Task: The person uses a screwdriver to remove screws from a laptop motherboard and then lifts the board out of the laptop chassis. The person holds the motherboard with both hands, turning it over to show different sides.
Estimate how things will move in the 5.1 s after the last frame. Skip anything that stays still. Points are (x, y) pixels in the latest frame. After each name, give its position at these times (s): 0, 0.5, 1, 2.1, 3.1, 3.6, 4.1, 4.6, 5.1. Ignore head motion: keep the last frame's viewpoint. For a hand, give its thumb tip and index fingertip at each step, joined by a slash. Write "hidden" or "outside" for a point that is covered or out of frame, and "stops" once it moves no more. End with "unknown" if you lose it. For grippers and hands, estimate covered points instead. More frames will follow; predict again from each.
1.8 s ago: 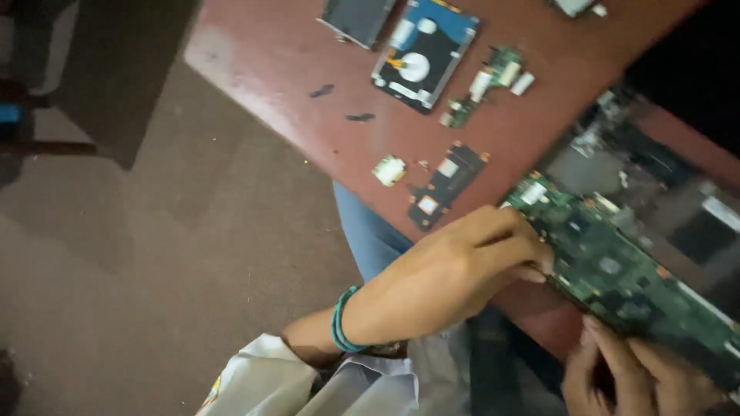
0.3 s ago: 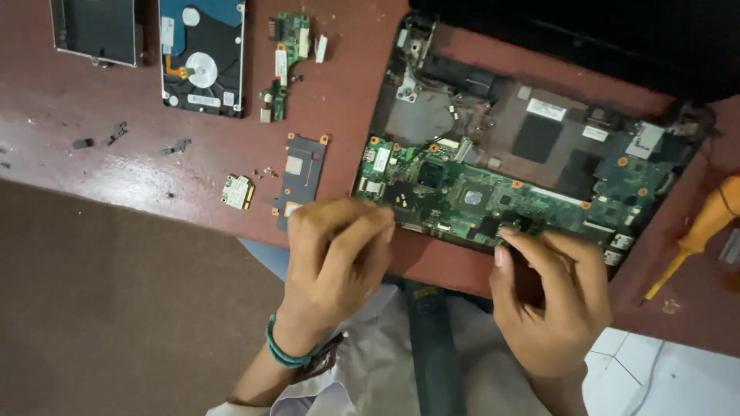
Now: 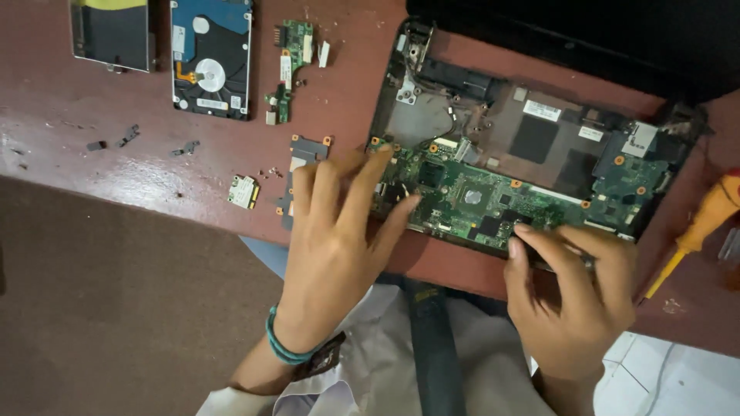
orange screwdriver with red cap: (696, 232) (696, 232) (696, 232) (696, 232) (730, 216) (711, 305) (660, 310) (655, 315) (613, 335)
left hand: (414, 197)/(389, 152) (424, 151)/(419, 143) (442, 142)/(424, 139) (437, 150)/(418, 146) (434, 162)/(441, 141) (503, 323)/(528, 306) (497, 276)/(510, 251) (498, 273)/(511, 249) (532, 279)/(561, 246)
right hand: (519, 236)/(524, 228) (526, 230)/(521, 222) (509, 236)/(530, 216) (550, 256)/(558, 253) (714, 222)/outside (695, 309)/(706, 283) (628, 300)/(664, 281) (621, 302)/(661, 283) (630, 340)/(617, 308)

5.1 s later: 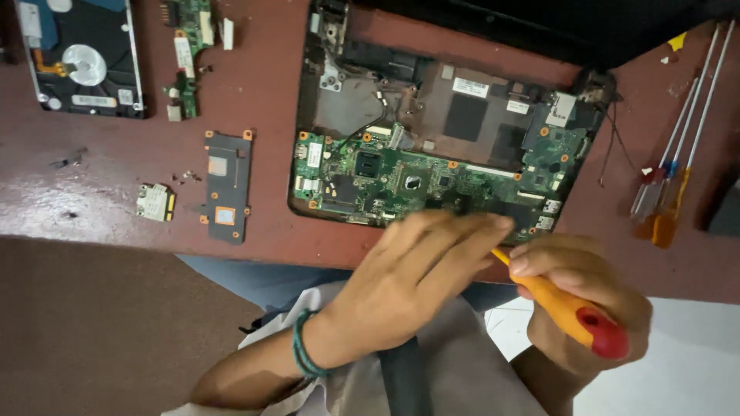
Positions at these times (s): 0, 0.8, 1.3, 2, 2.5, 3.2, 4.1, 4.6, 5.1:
orange screwdriver with red cap: (557, 300) (563, 310) (546, 310) (553, 305) (568, 317) (587, 281) (569, 186) (556, 216) (576, 225)
left hand: (480, 258)/(504, 222) (485, 265)/(505, 248) (481, 260)/(473, 265) (489, 263)/(500, 240) (501, 266)/(506, 242) (456, 246)/(442, 225) (392, 277)/(408, 255) (124, 210)/(118, 222) (12, 224)/outside
right hand: (573, 304)/(559, 276) (511, 285)/(509, 274) (489, 286)/(566, 264) (494, 271)/(547, 249) (501, 283)/(545, 267) (523, 259)/(580, 255) (586, 194)/(601, 199) (597, 222)/(569, 214) unknown

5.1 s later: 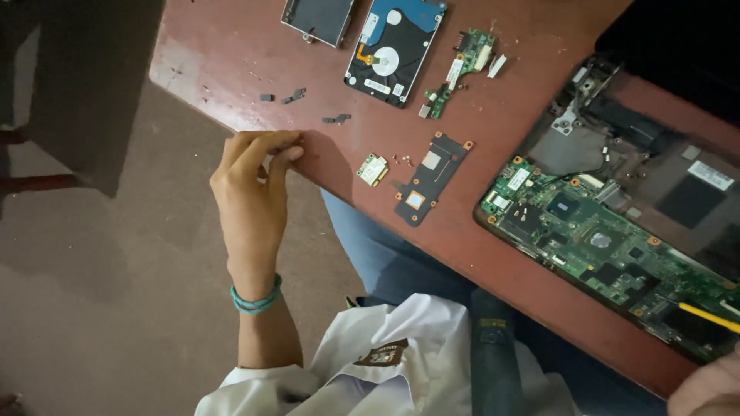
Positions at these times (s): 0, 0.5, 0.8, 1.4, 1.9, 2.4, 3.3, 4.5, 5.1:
orange screwdriver with red cap: outside outside outside (600, 254) (579, 249) (532, 266) (506, 261) (518, 261) (502, 276)
left hand: (297, 147)/(297, 138) (473, 262)/(482, 254) (519, 269)/(542, 254) (511, 272)/(520, 252) (504, 269)/(511, 249) (487, 280)/(474, 223) (506, 283)/(512, 274) (519, 280)/(530, 279) (501, 304)/(503, 313)

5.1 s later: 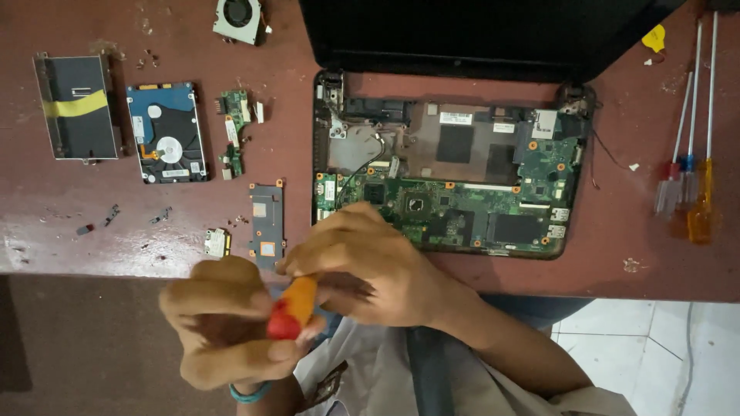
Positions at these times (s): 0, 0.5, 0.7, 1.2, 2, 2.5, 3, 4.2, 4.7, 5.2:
orange screwdriver with red cap: (298, 300) (292, 299) (288, 297) (288, 305) (298, 295) (287, 287) (282, 284) (399, 178) (391, 177) (390, 179)
left hand: (315, 321)/(282, 341) (307, 327)/(285, 336) (280, 338)/(285, 323) (286, 323)/(273, 315) (290, 332)/(275, 333) (314, 305)/(270, 328) (278, 335)/(270, 323) (301, 249)/(294, 239) (110, 268)/(115, 259) (106, 260)/(116, 250)
right hand: (297, 297)/(297, 272) (296, 295)/(287, 270) (297, 289)/(289, 272) (297, 286)/(291, 265) (295, 289)/(291, 266) (294, 297)/(288, 260) (295, 280)/(281, 254) (377, 204)/(369, 185) (368, 196)/(364, 181) (364, 200)/(357, 186)

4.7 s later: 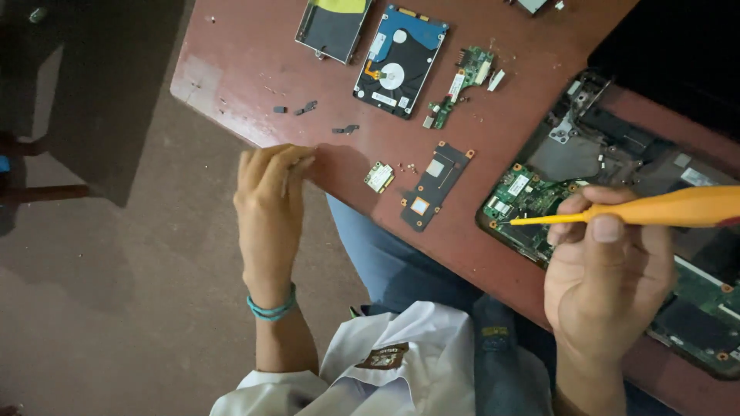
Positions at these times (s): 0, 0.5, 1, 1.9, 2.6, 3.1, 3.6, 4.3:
orange screwdriver with red cap: (642, 213) (637, 215) (642, 215) (659, 223) (579, 225) (627, 182) (596, 156) (571, 168)
left hand: (305, 157)/(312, 152) (302, 149)/(313, 145) (304, 151)/(313, 142) (435, 216)/(463, 210) (490, 214)/(505, 197) (497, 216)/(508, 176) (545, 185)/(549, 140) (539, 181)/(550, 116)
right hand: (608, 219)/(590, 200) (595, 219)/(579, 202) (603, 221)/(588, 203) (609, 212)/(612, 190) (550, 204)/(550, 181) (593, 201)/(581, 191) (540, 186)/(581, 132) (553, 192)/(562, 162)

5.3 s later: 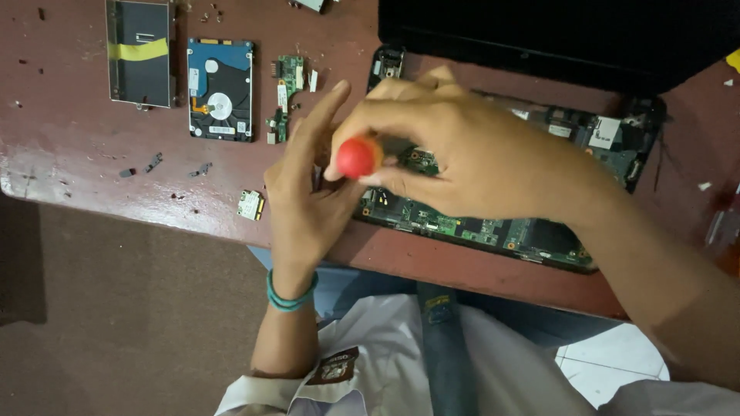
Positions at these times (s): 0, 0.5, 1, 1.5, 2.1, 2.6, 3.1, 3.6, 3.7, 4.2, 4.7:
orange screwdriver with red cap: (363, 156) (369, 149) (336, 148) (354, 117) (411, 54) (405, 66) (410, 67) (407, 75) (406, 76) (437, 88) outside
left hand: (381, 158)/(340, 95) (379, 155)/(339, 105) (381, 162)/(331, 130) (358, 167)/(343, 133) (337, 171)/(329, 163) (130, 217)/(141, 200) (139, 216)/(157, 188) (142, 212)/(152, 189) (139, 215)/(143, 195) (380, 209)/(369, 177) (401, 162)/(398, 157)
right hand: (367, 174)/(343, 171) (356, 171)/(341, 164) (343, 183)/(324, 145) (354, 145)/(359, 135) (377, 96)/(370, 69) (375, 93)/(370, 65) (382, 99)/(378, 65) (379, 102)/(372, 74) (381, 102)/(375, 70) (441, 45)/(434, 51) (699, 223)/(725, 178)

